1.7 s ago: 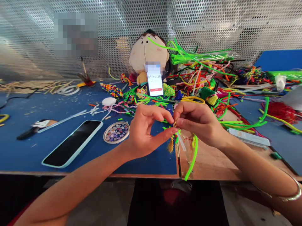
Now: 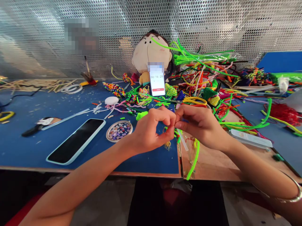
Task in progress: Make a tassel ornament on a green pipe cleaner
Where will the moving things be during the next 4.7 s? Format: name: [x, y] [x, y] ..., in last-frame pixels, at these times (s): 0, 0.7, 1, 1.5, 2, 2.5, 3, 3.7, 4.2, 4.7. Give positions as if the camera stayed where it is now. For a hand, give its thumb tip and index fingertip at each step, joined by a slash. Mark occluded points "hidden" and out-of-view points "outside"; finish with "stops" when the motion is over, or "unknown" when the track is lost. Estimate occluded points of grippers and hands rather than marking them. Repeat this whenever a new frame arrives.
golden-yellow tassel with cord loop: [168, 144] [166, 144] [165, 144] [164, 144] [165, 144] [172, 143] [168, 140] [165, 145] [163, 145] [175, 135]
left hand: [172, 125]/[165, 128] [176, 128]/[173, 127] [176, 128]/[180, 126] [178, 129]/[176, 126] [180, 130]/[168, 124] [180, 126]/[173, 118] [176, 128]/[172, 116] [178, 129]/[173, 127] [180, 128]/[166, 125] [178, 117]/[177, 118]
right hand: [173, 124]/[178, 127] [171, 127]/[181, 128] [171, 126]/[179, 129] [173, 128]/[176, 130] [173, 131]/[174, 132] [179, 120]/[184, 123] [178, 122]/[181, 125] [175, 128]/[179, 128] [177, 130]/[176, 129] [183, 117]/[187, 119]

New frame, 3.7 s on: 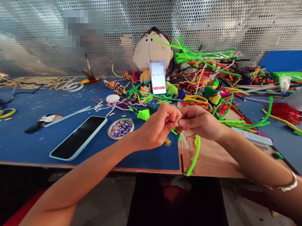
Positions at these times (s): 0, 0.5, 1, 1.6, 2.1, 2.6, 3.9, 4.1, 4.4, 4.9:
golden-yellow tassel with cord loop: [167, 141] [165, 141] [177, 132] [175, 133] [165, 123] [166, 116] [166, 114] stops
left hand: [179, 126]/[175, 124] [182, 125]/[168, 122] [180, 114]/[179, 115] [175, 108]/[173, 114] [165, 102]/[166, 103] [165, 101]/[167, 102] [163, 105]/[166, 106] stops
right hand: [177, 125]/[180, 125] [178, 127]/[177, 126] [185, 114]/[189, 116] [176, 109]/[179, 112] [174, 101]/[172, 104] [177, 101]/[172, 103] [177, 103]/[172, 105] [177, 103]/[173, 104] stops

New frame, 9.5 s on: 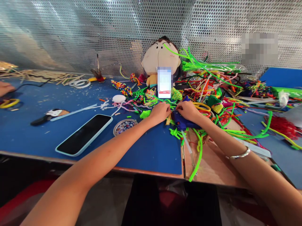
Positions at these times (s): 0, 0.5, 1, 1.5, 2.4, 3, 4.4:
golden-yellow tassel with cord loop: [168, 120] [169, 119] [168, 119] [169, 111] [166, 129] [165, 130] [169, 130]
left hand: [168, 110]/[168, 114] [168, 110]/[168, 114] [168, 109]/[168, 112] [171, 98]/[172, 101] [177, 119]/[174, 125] [175, 118]/[171, 127] [180, 118]/[177, 120]
right hand: [179, 109]/[176, 110] [180, 109]/[175, 110] [181, 108]/[176, 109] [181, 100]/[181, 99] [179, 128]/[183, 126] [178, 126]/[181, 128] [181, 119]/[183, 120]

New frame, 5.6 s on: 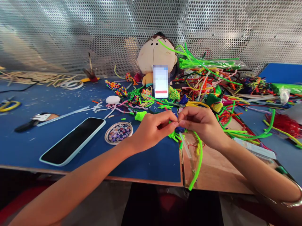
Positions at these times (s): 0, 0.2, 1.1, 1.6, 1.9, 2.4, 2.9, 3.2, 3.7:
left hand: [178, 123]/[174, 129] [176, 124]/[172, 130] [174, 112]/[175, 119] [179, 122]/[177, 128] [178, 121]/[178, 125] [177, 122]/[176, 127] [179, 120]/[175, 126] [178, 121]/[175, 123] [169, 108]/[171, 113]
right hand: [176, 122]/[181, 125] [176, 123]/[179, 126] [179, 119]/[181, 120] [183, 114]/[184, 108] [182, 114]/[180, 111] [179, 119]/[180, 120] [179, 119]/[179, 123] [178, 117]/[179, 121] [190, 103]/[188, 103]

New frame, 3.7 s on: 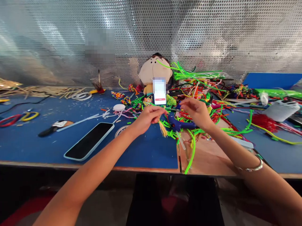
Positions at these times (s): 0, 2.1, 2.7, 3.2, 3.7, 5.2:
golden-yellow tassel with cord loop: [163, 129] [150, 122] [150, 122] [151, 122] [151, 122] [168, 142]
left hand: [166, 110]/[167, 115] [152, 104]/[155, 102] [153, 105]/[157, 103] [155, 106]/[157, 104] [155, 106]/[158, 104] [171, 122]/[172, 115]
right hand: [182, 106]/[180, 106] [224, 104]/[220, 103] [221, 104]/[216, 103] unknown

